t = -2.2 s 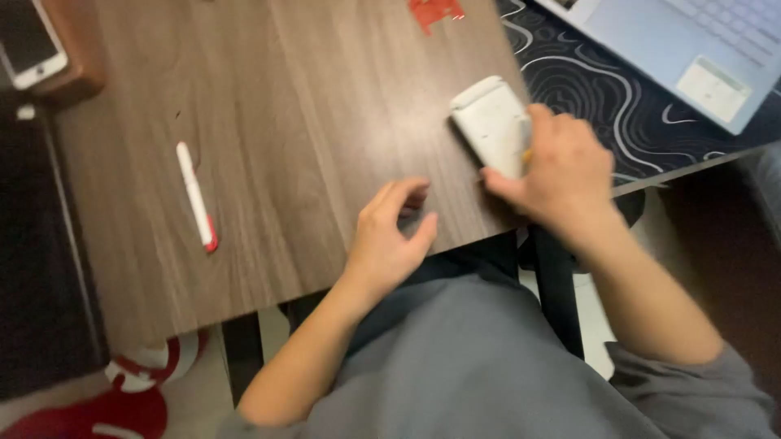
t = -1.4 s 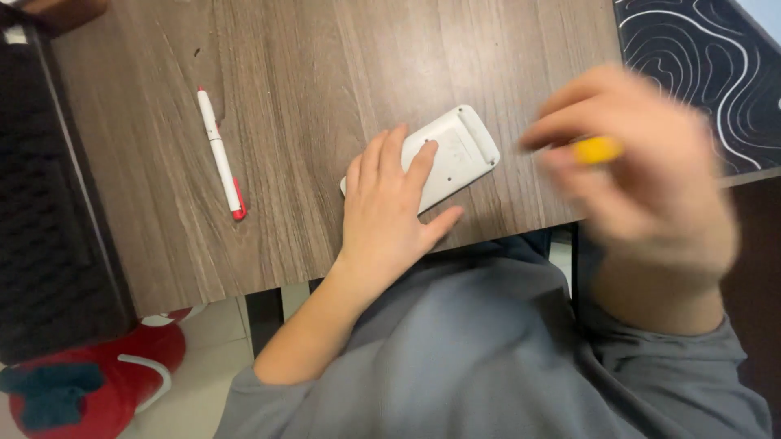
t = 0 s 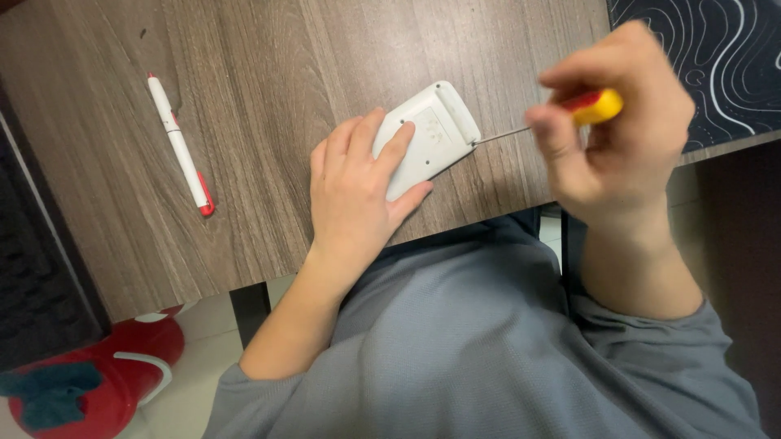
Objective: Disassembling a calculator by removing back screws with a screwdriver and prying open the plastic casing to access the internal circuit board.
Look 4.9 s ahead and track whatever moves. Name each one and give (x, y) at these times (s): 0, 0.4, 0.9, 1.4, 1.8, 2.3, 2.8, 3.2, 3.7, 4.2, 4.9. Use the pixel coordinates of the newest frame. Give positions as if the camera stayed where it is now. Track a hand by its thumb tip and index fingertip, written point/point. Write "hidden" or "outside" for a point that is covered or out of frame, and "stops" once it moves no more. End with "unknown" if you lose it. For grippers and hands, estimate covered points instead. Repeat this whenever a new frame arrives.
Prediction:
white calculator: (406, 151) (404, 152) (402, 151) (387, 153) (390, 153) (391, 154) (389, 160) (388, 155) (388, 155) (397, 148) (396, 149)
yellow and red screwdriver: (552, 118) (556, 122) (546, 132) (566, 124) (578, 125) (666, 145) (676, 146) (668, 144) (705, 81) (767, 41) (746, 53)
small black screw: (473, 144) (475, 146) (474, 148) hidden hidden hidden hidden hidden (362, 50) stops
left hand: (428, 187)/(407, 129) (427, 187)/(406, 131) (425, 188)/(403, 129) (461, 152)/(461, 148) (459, 151)/(460, 151) (454, 148)/(455, 160) (461, 149)/(462, 173) (408, 27)/(410, 32) (405, 115)/(389, 62) (413, 199)/(388, 112) (392, 29)/(403, 39)
right hand: (537, 106)/(551, 81) (531, 114)/(552, 70) (572, 127)/(511, 106) (521, 103)/(550, 70) (552, 105)/(548, 75) (690, 111)/(720, 71) (701, 115)/(744, 75) (690, 114)/(731, 77) (742, 58)/(731, 60) outside/(779, 23) outside

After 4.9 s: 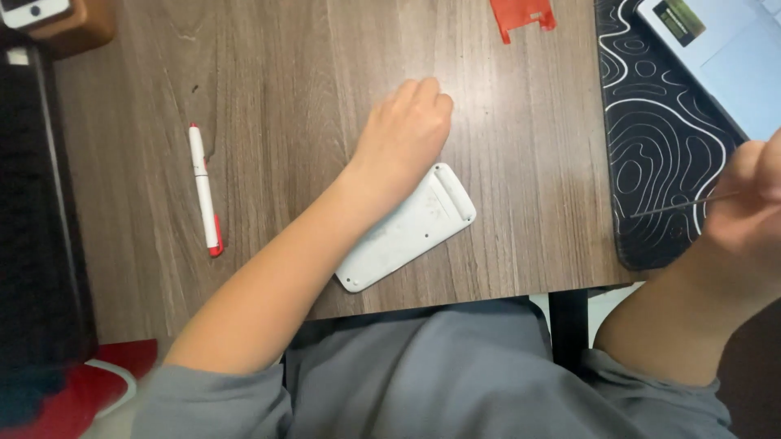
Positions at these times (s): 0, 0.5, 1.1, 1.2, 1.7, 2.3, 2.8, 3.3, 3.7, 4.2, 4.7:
yellow and red screwdriver: (730, 195) (698, 203) (652, 215) (665, 194) (543, 163) (490, 158) (492, 167) (496, 163) (486, 169) (474, 175) (470, 169)
small black screw: (437, 168) (437, 168) (437, 168) (437, 168) (437, 168) (446, 180) stops
left hand: (417, 119)/(426, 130) (332, 208)/(331, 217) (399, 123)/(412, 122) (390, 139)/(405, 131) (416, 270)/(399, 206) stops
right hand: outside (764, 207)/(748, 226) (614, 191)/(613, 178) (631, 182)/(620, 171) (591, 159)/(567, 130) (506, 137)/(498, 137) (485, 145)/(500, 156) (491, 137)/(508, 150) (470, 149)/(504, 142) (494, 165)/(475, 147) (515, 146)/(492, 129)

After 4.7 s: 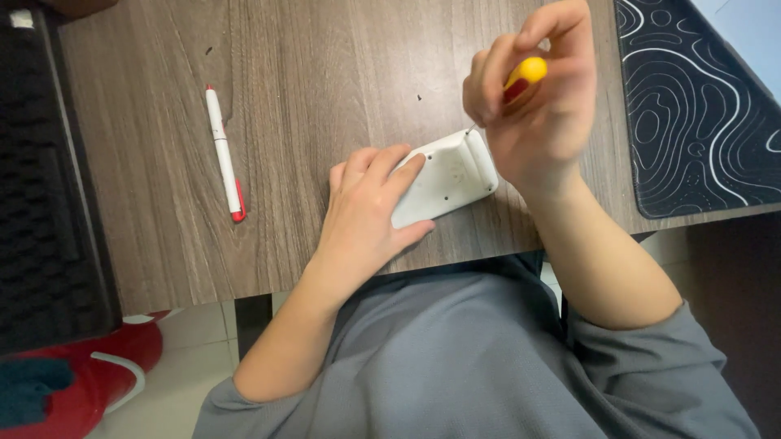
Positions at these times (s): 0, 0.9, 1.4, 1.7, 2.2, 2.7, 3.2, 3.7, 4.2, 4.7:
yellow and red screwdriver: (508, 94) (509, 93) (509, 90) (512, 93) (517, 86) (525, 84) (634, 63) (646, 61) (671, 76) (544, 104)
small black screw: (467, 133) (465, 133) (464, 134) (464, 136) (465, 135) (467, 135) (471, 141) (474, 147) stops
left hand: (430, 229)/(421, 160) (458, 181)/(444, 140) (461, 147)/(459, 131) (461, 145)/(459, 133) (461, 145)/(460, 132) (462, 147)/(459, 134) (457, 129)/(457, 140) (483, 142)/(469, 153) (455, 185)/(442, 138) (441, 237)/(439, 151)
right hand: (562, 55)/(527, 53) (562, 62)/(517, 64) (580, 53)/(519, 54) (568, 60)/(542, 47) (586, 47)/(532, 46) (592, 43)/(532, 45) (770, 21)/outside (771, 12)/(691, 13) outside/(699, 30) (610, 73)/(554, 80)

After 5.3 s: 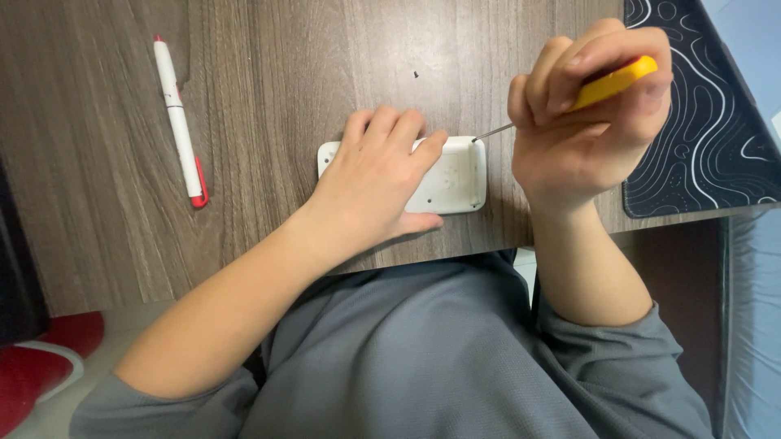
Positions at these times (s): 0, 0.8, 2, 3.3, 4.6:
yellow and red screwdriver: (567, 101) (561, 113) (657, 99) (676, 94) (527, 115)
small black screw: (473, 140) (476, 141) hidden hidden (384, 83)
left hand: (434, 224)/(440, 135) (436, 224)/(441, 135) (468, 125)/(469, 143) (379, 71)/(373, 60) (406, 222)/(391, 152)
right hand: (660, 79)/(581, 74) (655, 105)/(591, 78) outside/(731, 40) outside/(751, 7) (610, 82)/(552, 90)

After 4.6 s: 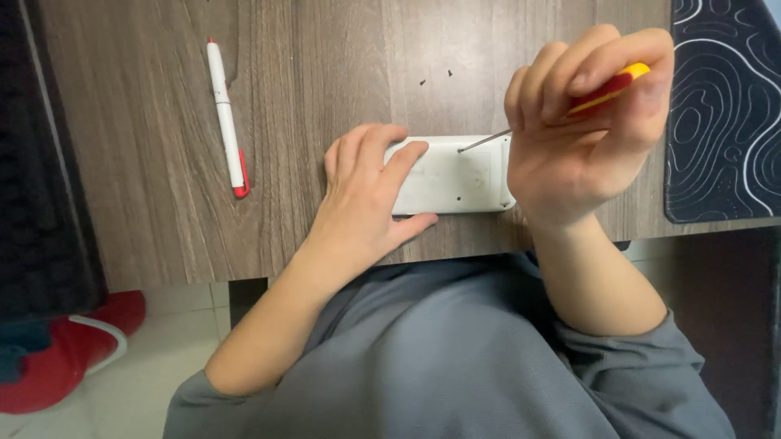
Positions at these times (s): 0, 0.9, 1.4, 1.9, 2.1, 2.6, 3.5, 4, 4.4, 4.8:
yellow and red screwdriver: (561, 112) (521, 132) (513, 122) (514, 126) (506, 116) (502, 118) (514, 116) (517, 118) (520, 114) (520, 124)
right hand: (649, 79)/(588, 88) (596, 121)/(565, 102) (610, 86)/(519, 111) (640, 96)/(533, 94) (595, 90)/(524, 83) (565, 105)/(519, 86) (590, 99)/(530, 88) (610, 87)/(523, 105) (615, 81)/(534, 85) (608, 109)/(540, 94)

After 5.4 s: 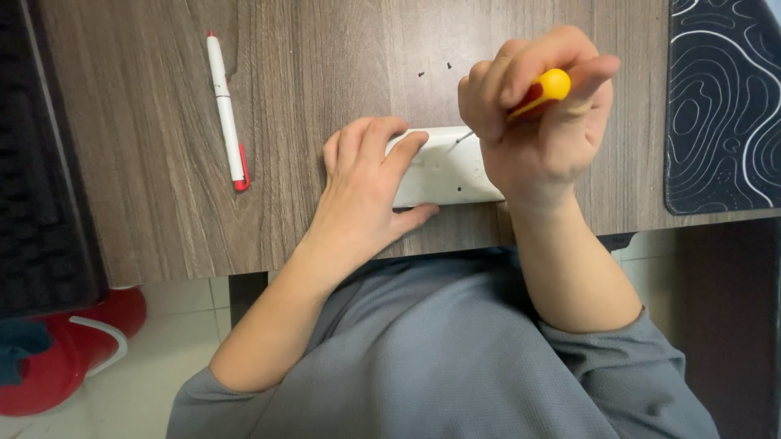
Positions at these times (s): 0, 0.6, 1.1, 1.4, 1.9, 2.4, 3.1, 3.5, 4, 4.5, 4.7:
yellow and red screwdriver: (512, 111) (509, 114) (509, 110) (508, 113) (509, 118) (512, 113) (509, 114) (532, 114) (701, 109) (722, 101) (716, 101)
left hand: (432, 211)/(420, 142) (431, 212)/(422, 143) (431, 214)/(422, 140) (430, 212)/(420, 139) (431, 212)/(422, 140) (431, 212)/(420, 141) (431, 213)/(422, 141) (433, 213)/(422, 141) (435, 141)/(444, 157) (433, 74)/(416, 76) (434, 67)/(417, 61)
right hand: (606, 67)/(511, 100) (583, 103)/(527, 81) (611, 74)/(494, 94) (628, 89)/(499, 93) (624, 85)/(495, 108) (610, 69)/(495, 112) (582, 97)/(497, 101) (613, 108)/(509, 94) outside/(754, 76) outside/(767, 60) outside/(754, 59)

